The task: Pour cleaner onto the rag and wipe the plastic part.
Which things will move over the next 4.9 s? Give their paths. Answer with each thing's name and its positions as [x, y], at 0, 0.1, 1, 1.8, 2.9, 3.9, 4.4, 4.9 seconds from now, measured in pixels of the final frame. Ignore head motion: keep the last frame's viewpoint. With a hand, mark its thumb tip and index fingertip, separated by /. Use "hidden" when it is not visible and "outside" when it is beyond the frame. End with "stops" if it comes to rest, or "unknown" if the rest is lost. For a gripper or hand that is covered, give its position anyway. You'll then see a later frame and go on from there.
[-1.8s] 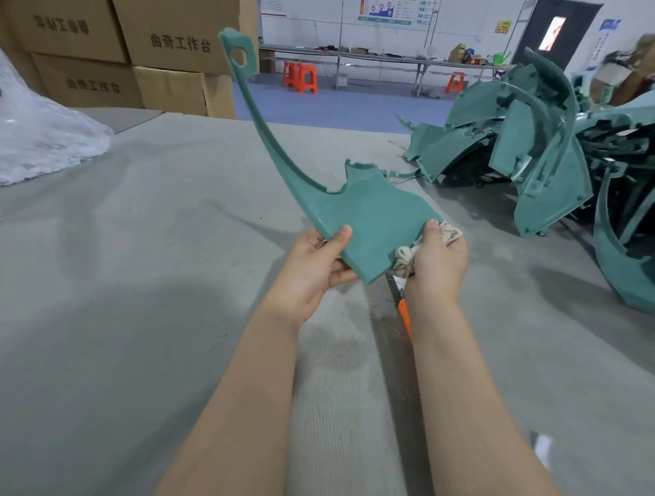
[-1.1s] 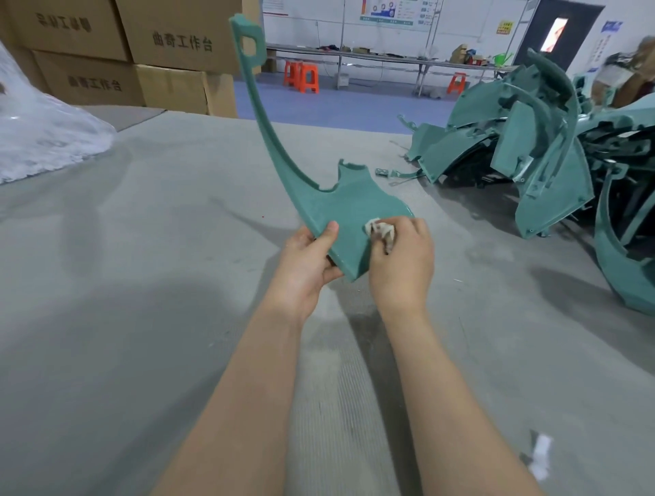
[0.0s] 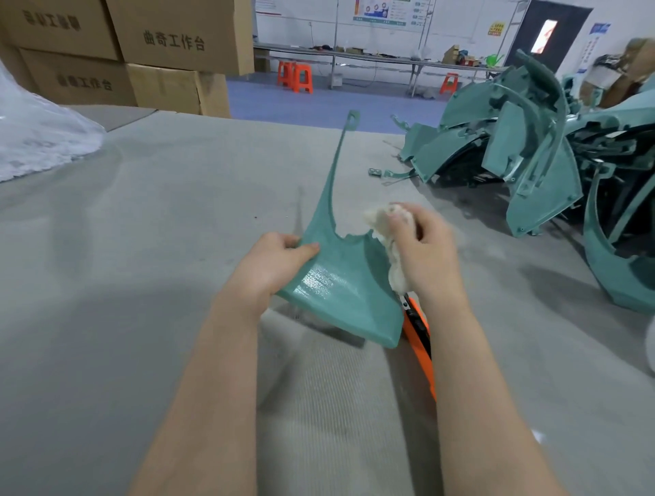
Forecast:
green plastic part with curved arm: [343, 281] [339, 285] [332, 196] [331, 214] [293, 208] [288, 182] [316, 174] [321, 177]
off-white rag: [393, 240] [374, 248] [387, 217] [416, 261] [369, 260] [314, 228] [322, 236] [317, 238]
left hand: [317, 245]/[323, 255] [318, 247]/[322, 257] [322, 217]/[329, 214] [315, 231]/[324, 230] [278, 200]/[292, 194] [279, 193]/[305, 192] [303, 194]/[325, 189] [308, 195]/[330, 196]
right hand: [392, 213]/[384, 207] [361, 239]/[355, 228] [406, 197]/[412, 168] [459, 224]/[450, 214] [406, 213]/[400, 203] [322, 226]/[327, 209] [338, 219]/[337, 209] [332, 225]/[333, 229]

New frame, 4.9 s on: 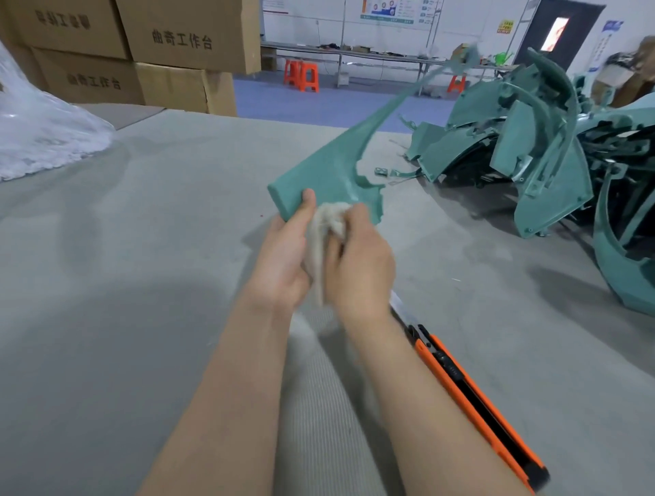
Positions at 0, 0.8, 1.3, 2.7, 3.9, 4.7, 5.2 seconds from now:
green plastic part with curved arm: [327, 176] [312, 168] [329, 227] [307, 213] [293, 214] [307, 186] [339, 196]
off-white rag: [323, 237] [345, 216] [403, 216] [405, 228] [326, 220] [373, 274] [374, 193]
left hand: [315, 194]/[336, 195] [303, 186]/[325, 179] [312, 216]/[323, 211] [312, 217]/[316, 208] [291, 208]/[295, 197] [308, 201]/[308, 187] [321, 187]/[346, 194]
right hand: [339, 225]/[339, 229] [354, 210]/[356, 216] [415, 206]/[405, 230] [419, 205]/[418, 195] [295, 266]/[310, 225] [383, 215]/[372, 240] [374, 213]/[371, 188]

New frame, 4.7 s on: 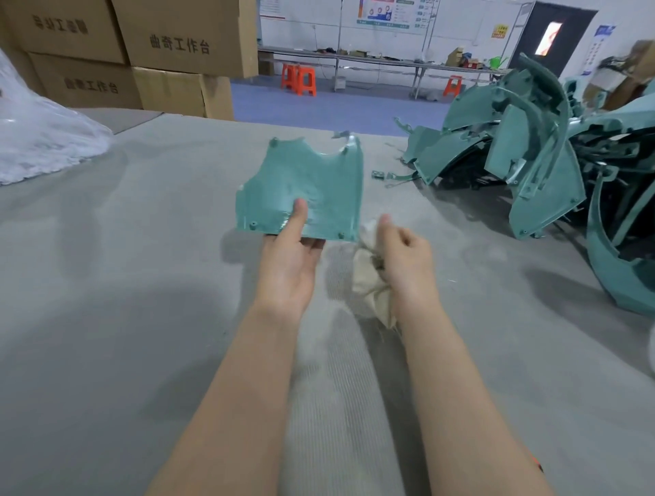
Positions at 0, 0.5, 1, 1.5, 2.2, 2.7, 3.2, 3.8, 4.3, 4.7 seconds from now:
green plastic part with curved arm: [305, 189] [336, 199] [313, 203] [367, 214] [355, 208] [310, 222] [352, 233] [292, 219] [349, 215] [368, 208]
off-white rag: [370, 276] [370, 196] [334, 193] [311, 199] [307, 208] [336, 212] [377, 229] [333, 221] [293, 219] [313, 206]
left hand: [306, 204]/[306, 190] [319, 191]/[344, 197] [304, 188]/[338, 193] [282, 185]/[322, 183] [272, 180]/[316, 181] [266, 179]/[312, 183] [338, 176]/[366, 191] [227, 187]/[268, 190] [269, 188]/[310, 209] [292, 190]/[325, 199]
right hand: [379, 217]/[369, 242] [371, 216]/[368, 191] [337, 217]/[326, 190] [311, 223]/[304, 197] [309, 234]/[301, 212] [341, 214]/[342, 191] [394, 199]/[388, 206] [340, 210]/[341, 195] [300, 244]/[289, 222] [320, 224]/[310, 210]

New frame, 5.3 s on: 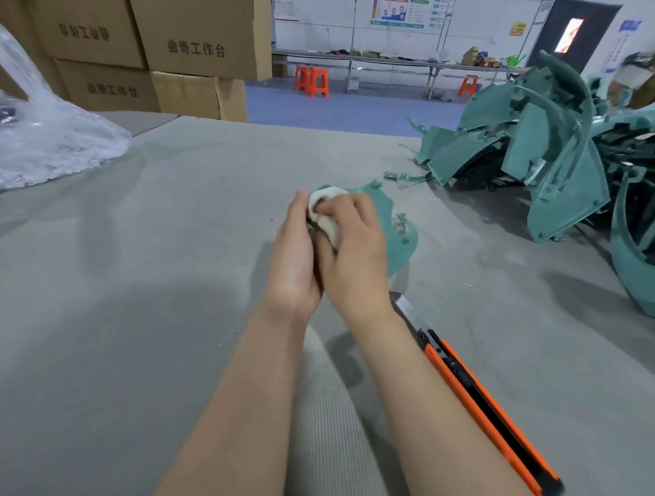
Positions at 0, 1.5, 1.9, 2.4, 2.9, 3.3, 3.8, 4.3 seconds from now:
green plastic part with curved arm: [384, 217] [323, 216] [322, 195] [326, 211] [330, 199] [291, 186] [288, 176] [269, 188]
off-white rag: [323, 210] [443, 269] [373, 262] [427, 269] [414, 266] [373, 268] [407, 270] [416, 263]
left hand: [311, 192]/[345, 201] [315, 220]/[326, 204] [326, 210]/[329, 192] [311, 209]/[324, 197] [266, 193]/[302, 191] [315, 197]/[323, 186] [294, 197]/[315, 187] [274, 194]/[288, 186]
right hand: [324, 224]/[317, 211] [449, 235]/[455, 245] [372, 232]/[363, 226] [433, 240]/[428, 240] [423, 242]/[440, 254] [385, 222]/[378, 236] [411, 233]/[417, 236] [421, 237]/[421, 242]

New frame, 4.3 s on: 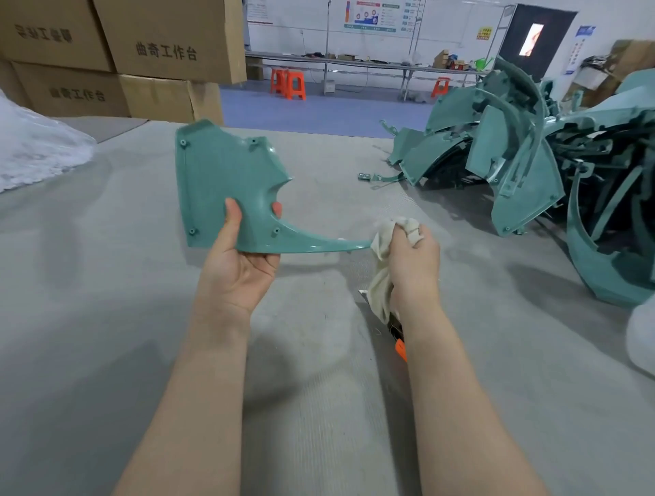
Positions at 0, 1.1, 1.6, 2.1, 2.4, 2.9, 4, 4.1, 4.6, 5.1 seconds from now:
green plastic part with curved arm: [237, 192] [268, 166] [266, 184] [193, 184] [201, 173] [265, 191] [280, 201] [281, 181] [324, 233] [296, 229]
off-white rag: [386, 261] [323, 205] [338, 207] [318, 239] [271, 225] [325, 250] [341, 257] [335, 255] [369, 289] [342, 217]
left hand: [242, 198]/[255, 190] [275, 189]/[292, 186] [271, 194]/[279, 187] [200, 195]/[206, 186] [214, 190]/[240, 189] [245, 202]/[266, 197] [269, 191]/[276, 192] [279, 195]/[284, 201] [339, 252]/[290, 209] [265, 213]/[278, 206]
right hand: [390, 235]/[390, 241] [304, 210]/[306, 216] [338, 206]/[328, 211] [324, 243]/[323, 248] [271, 223]/[286, 190] [334, 219]/[329, 219] [345, 224]/[348, 226] [349, 204]/[347, 216] [365, 241]/[365, 237] [353, 199]/[351, 187]

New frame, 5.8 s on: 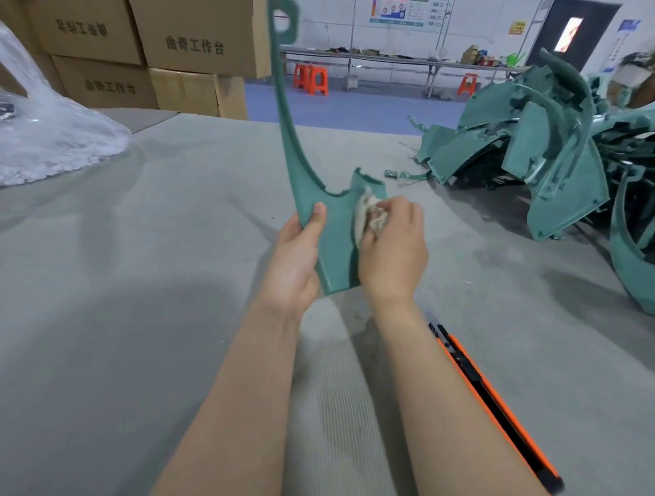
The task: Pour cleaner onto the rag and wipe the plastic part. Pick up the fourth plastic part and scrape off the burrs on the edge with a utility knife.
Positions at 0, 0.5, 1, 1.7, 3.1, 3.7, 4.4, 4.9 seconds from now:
green plastic part with curved arm: [336, 223] [320, 206] outside hidden hidden hidden hidden hidden
off-white rag: [369, 218] [378, 229] [373, 273] stops
green plastic part with curved arm: hidden hidden hidden hidden [580, 111] [546, 96] [392, 199] [310, 137]
green plastic part with curved arm: hidden hidden hidden hidden [593, 104] [593, 104] [469, 194] [474, 191]
left hand: [321, 205]/[340, 201] [287, 183]/[304, 174] outside outside [565, 182]/[546, 193] [493, 141]/[502, 160] [295, 125]/[322, 157] [203, 159]/[241, 152]
right hand: [376, 222]/[382, 208] [382, 239]/[388, 225] [105, 161]/[129, 176] outside [553, 228]/[548, 222] [570, 197]/[550, 197] [488, 201]/[472, 211] [445, 192]/[481, 188]

